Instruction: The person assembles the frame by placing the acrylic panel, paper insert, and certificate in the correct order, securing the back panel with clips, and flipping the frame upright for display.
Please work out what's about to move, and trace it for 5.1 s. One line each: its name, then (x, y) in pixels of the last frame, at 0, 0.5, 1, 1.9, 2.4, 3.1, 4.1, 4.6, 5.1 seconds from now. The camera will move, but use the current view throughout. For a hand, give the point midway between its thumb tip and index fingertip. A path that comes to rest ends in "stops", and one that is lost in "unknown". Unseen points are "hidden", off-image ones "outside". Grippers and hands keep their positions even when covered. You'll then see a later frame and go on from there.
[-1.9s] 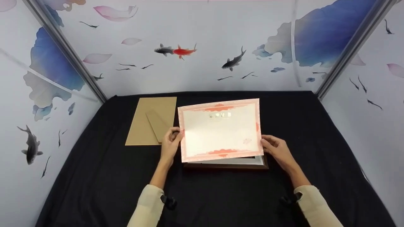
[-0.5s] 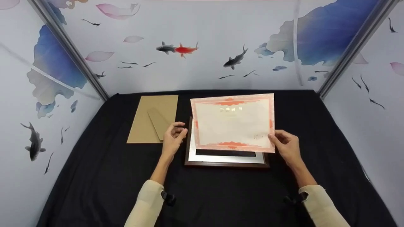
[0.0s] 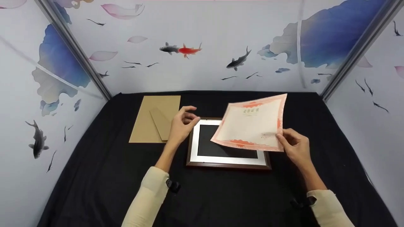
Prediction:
red-bordered certificate: (252, 124) (265, 107) (282, 98) (240, 122) (235, 125) (216, 127) (231, 151) (233, 154) (233, 146)
left hand: (201, 115) (205, 115) (197, 120) (216, 102) (216, 107) (214, 116) (227, 132) (231, 135) (229, 125)
right hand: (279, 135) (292, 126) (320, 116) (279, 133) (273, 138) (278, 141) (256, 110) (247, 114) (258, 117)

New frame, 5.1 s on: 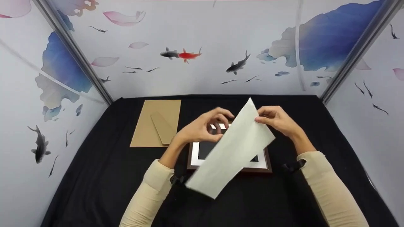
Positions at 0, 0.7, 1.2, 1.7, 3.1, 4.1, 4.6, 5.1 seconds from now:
red-bordered certificate: (234, 149) (246, 132) (236, 144) (232, 148) (230, 147) stops
left hand: (229, 128) (199, 133) (200, 141) (198, 143) (198, 145) (195, 147) stops
right hand: (258, 120) (285, 128) (273, 141) (268, 146) (265, 153) stops

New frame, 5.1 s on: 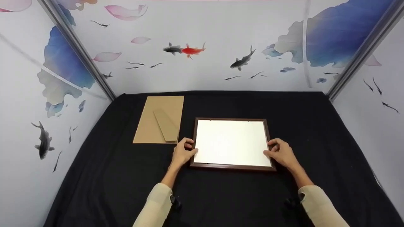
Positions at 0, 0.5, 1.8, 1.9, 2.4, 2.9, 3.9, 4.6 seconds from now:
brown back panel with stand: (160, 119) (160, 119) (160, 119) (160, 119) (160, 119) (160, 119) (157, 116) (161, 73)
left hand: (199, 147) (198, 149) (174, 136) (174, 136) (175, 136) (172, 134) (171, 134) (174, 121)
right hand: (269, 149) (272, 154) (273, 157) stops

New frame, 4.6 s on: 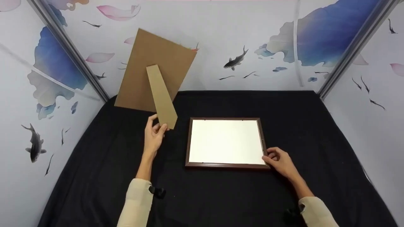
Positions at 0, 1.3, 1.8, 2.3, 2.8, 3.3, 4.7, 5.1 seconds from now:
brown back panel with stand: (155, 73) (214, 78) (228, 90) (237, 103) (240, 117) (236, 122) (229, 140) (227, 141)
left hand: (168, 121) (211, 128) (210, 133) (202, 131) (200, 132) (201, 134) (196, 148) (195, 149)
right hand: (267, 155) (266, 114) (279, 94) (277, 114) (275, 133) (270, 139) (267, 154) (265, 153)

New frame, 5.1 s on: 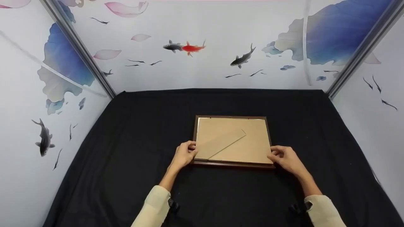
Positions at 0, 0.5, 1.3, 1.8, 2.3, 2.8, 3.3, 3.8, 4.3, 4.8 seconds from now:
right hand: (271, 153) (270, 151) (269, 154) (268, 154) (268, 154) (269, 154) (254, 157) (251, 153) (251, 149) (253, 149)

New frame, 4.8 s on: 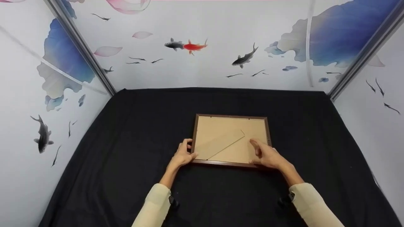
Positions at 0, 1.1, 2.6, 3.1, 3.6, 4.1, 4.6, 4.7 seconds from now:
right hand: (253, 149) (271, 154) (269, 155) (268, 150) (258, 134) (252, 127) stops

